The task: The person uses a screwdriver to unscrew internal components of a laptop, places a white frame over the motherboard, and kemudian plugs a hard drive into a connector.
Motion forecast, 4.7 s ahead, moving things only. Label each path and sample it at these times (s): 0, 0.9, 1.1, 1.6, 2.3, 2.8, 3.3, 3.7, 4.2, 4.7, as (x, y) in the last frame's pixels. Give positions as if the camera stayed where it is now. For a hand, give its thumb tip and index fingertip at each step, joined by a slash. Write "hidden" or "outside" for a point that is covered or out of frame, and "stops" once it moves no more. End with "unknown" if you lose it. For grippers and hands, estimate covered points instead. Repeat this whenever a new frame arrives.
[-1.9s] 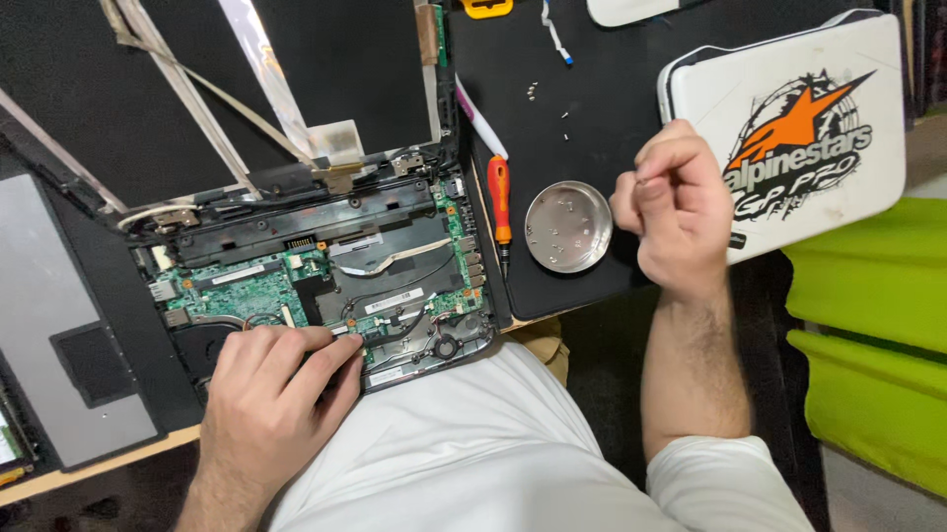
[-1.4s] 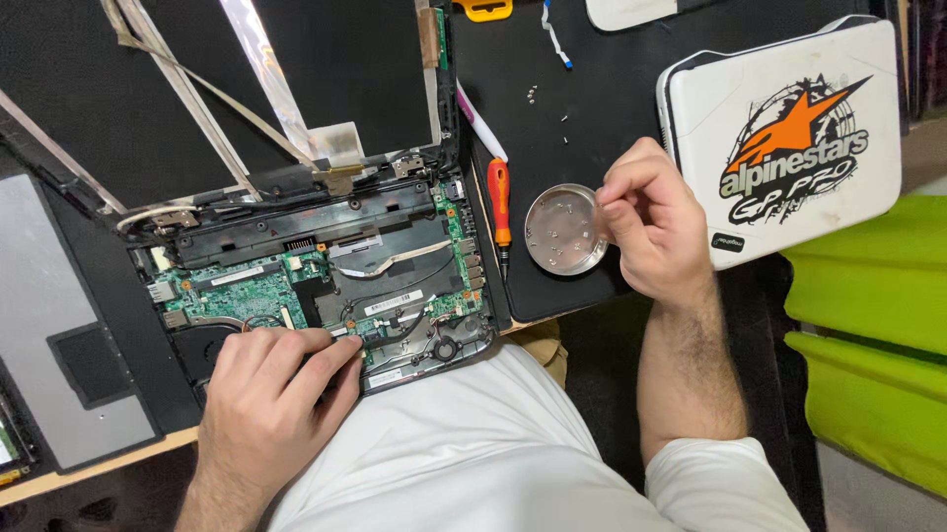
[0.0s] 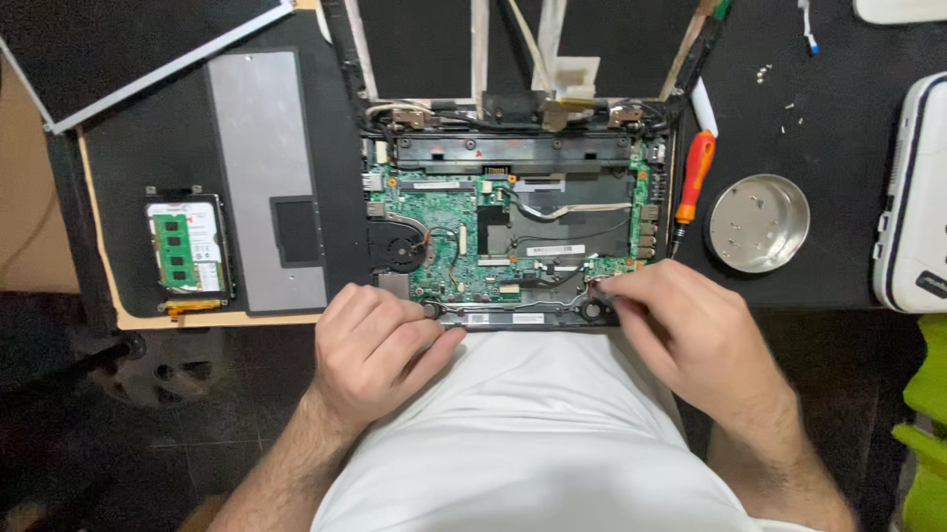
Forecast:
orange-handled screwdriver: (691, 186) (691, 186) (691, 186) (691, 186) (689, 266) (633, 283) (579, 294) stops
green RAM module: (175, 250) (175, 250) (175, 250) (175, 250) (175, 250) (175, 250) (199, 251) (208, 249) (220, 244) (233, 245)
left hand: (467, 332)/(434, 335) (504, 328)/(497, 289) (515, 329)/(508, 283) (480, 345)/(456, 343) (453, 371)/(441, 360) (320, 409)/(305, 371) (207, 276)/(164, 258) (221, 280)/(171, 252) (205, 283)/(181, 255) (200, 291)/(174, 265)
right hand: (621, 303)/(610, 289) (526, 314)/(523, 285) (529, 326)/(526, 285) (700, 157)/(737, 134) (703, 257)/(672, 230) (616, 300)/(606, 248) (563, 317)/(550, 263) stops

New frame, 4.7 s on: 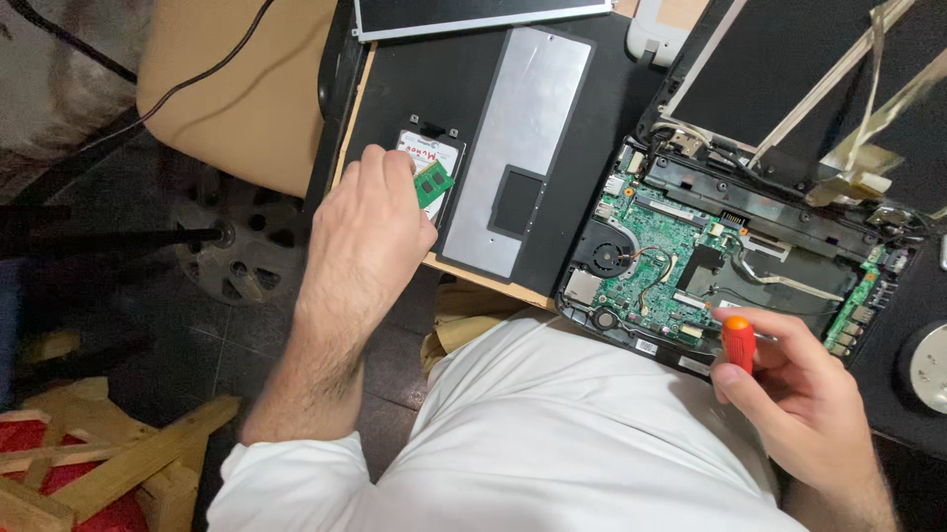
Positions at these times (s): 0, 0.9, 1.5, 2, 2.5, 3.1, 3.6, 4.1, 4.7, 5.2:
orange-handled screwdriver: (737, 349) (846, 341) (934, 285) (927, 296) stops
white laptop palmrest frame: outside outside outside outside outside outside (862, 309) (721, 340) (664, 518) (710, 470)
left hand: (400, 214)/(400, 184) (442, 201)/(428, 151) (792, 119)/outside (908, 359)/(932, 341) (915, 365)/(927, 345) outside outside/(902, 443) (638, 407)/(642, 389) (656, 442)/(676, 431) (642, 419)/(673, 384)
right hand: (719, 371)/(723, 316) (831, 360)/(854, 286) outside outside outside outside outside (793, 495)/(843, 467) outside/(825, 513) (873, 527)/(824, 450)

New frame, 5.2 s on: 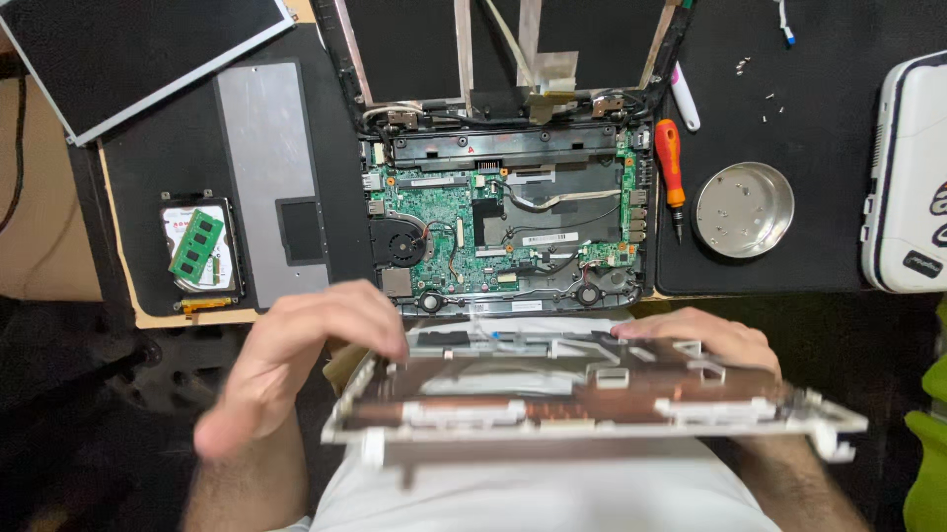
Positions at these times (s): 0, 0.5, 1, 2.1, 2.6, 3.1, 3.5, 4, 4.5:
white laptop palmrest frame: (584, 392) (575, 304) (537, 251) (560, 348) (541, 401) (557, 345) (531, 265) (513, 211) (515, 235)
left hand: (193, 444)/(391, 360) (301, 315)/(480, 328) (415, 312)/(416, 237) (349, 397)/(453, 357) (377, 414)/(425, 344) (414, 395)/(437, 300) (422, 331)/(445, 302) (415, 263)/(415, 230) (415, 304)/(415, 252)
right hand: (665, 395)/(634, 339) (644, 337)/(650, 316) (635, 324)/(635, 270) (661, 362)/(674, 341) (694, 363)/(651, 326) (655, 350)/(671, 336) (634, 326)/(663, 251) (636, 280)/(689, 183) (640, 289)/(667, 215)

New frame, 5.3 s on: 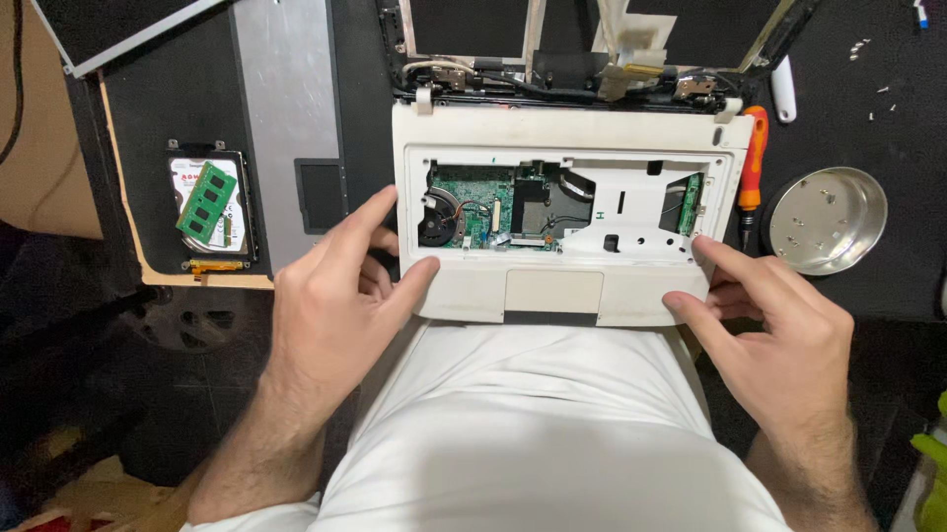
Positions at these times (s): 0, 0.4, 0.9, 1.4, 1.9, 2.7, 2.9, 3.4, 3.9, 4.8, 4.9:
white laptop palmrest frame: (562, 213) (562, 212) (587, 205) (575, 204) (581, 203) (568, 199) (568, 200) (560, 205) stops
left hand: (425, 262)/(394, 192) (445, 275)/(445, 278) (608, 367)/(602, 397) (524, 206)/(532, 227) (550, 196)/(559, 213) (576, 221)/(581, 229) (569, 208)/(576, 225) (447, 220)/(438, 184) (454, 314)/(401, 198) (456, 319)/(406, 214) (457, 318)/(406, 212)
right hand: (673, 293)/(698, 246) (672, 289)/(695, 247) (689, 281)/(725, 242) (607, 325)/(632, 270) (600, 313)/(616, 255) (597, 318)/(610, 263) (596, 319)/(611, 267) (595, 317)/(606, 267) (607, 319)/(624, 266) stops

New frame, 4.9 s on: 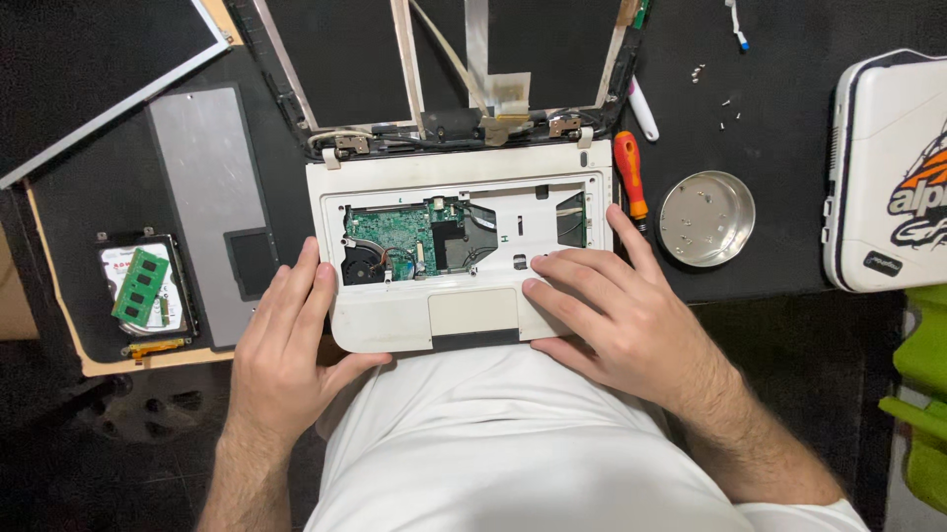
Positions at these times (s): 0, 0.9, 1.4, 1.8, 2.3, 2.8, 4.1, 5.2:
left hand: (393, 357)/(325, 266) (390, 348)/(340, 282) (389, 350)/(341, 286) (390, 353)/(344, 290) (393, 356)/(342, 289) (394, 359)/(342, 287) (396, 363)/(309, 198) (318, 194)/(286, 108)
right hand: (523, 337)/(530, 290) (593, 241)/(635, 211) (607, 191)/(663, 116) (606, 197)/(645, 118) (607, 186)/(601, 160) (595, 220)/(603, 188) (599, 340)/(582, 191) (504, 252)/(502, 223)

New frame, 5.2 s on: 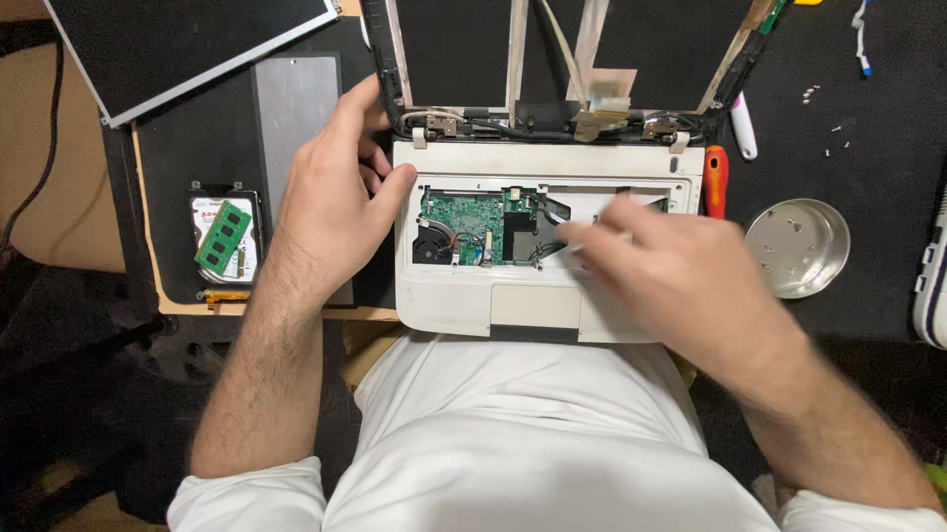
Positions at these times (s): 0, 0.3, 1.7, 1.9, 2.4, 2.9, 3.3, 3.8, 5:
white laptop palmrest frame: (545, 236) (543, 237) (537, 238) (538, 236) (539, 237) (538, 237) (535, 258) (527, 266) (500, 301)
open disassembled laptop: (550, 127) (550, 127) (550, 127) (550, 127) (550, 127) (546, 130) (534, 152) (520, 158) (502, 193)
left hand: (403, 172)/(389, 84) (401, 173)/(388, 89) (398, 175)/(394, 103) (402, 171)/(393, 103) (398, 173)/(392, 103) (398, 171)/(395, 98) (391, 204)/(368, 151) (376, 207)/(371, 165) (354, 214)/(361, 163)
right hand: (576, 254)/(581, 225) (548, 250)/(564, 243) (544, 247)/(561, 248) (549, 224)/(559, 224) (543, 219)/(556, 218) (730, 156)/(751, 100) (709, 172)/(724, 141) (708, 165)/(692, 114) (664, 209)/(644, 167)

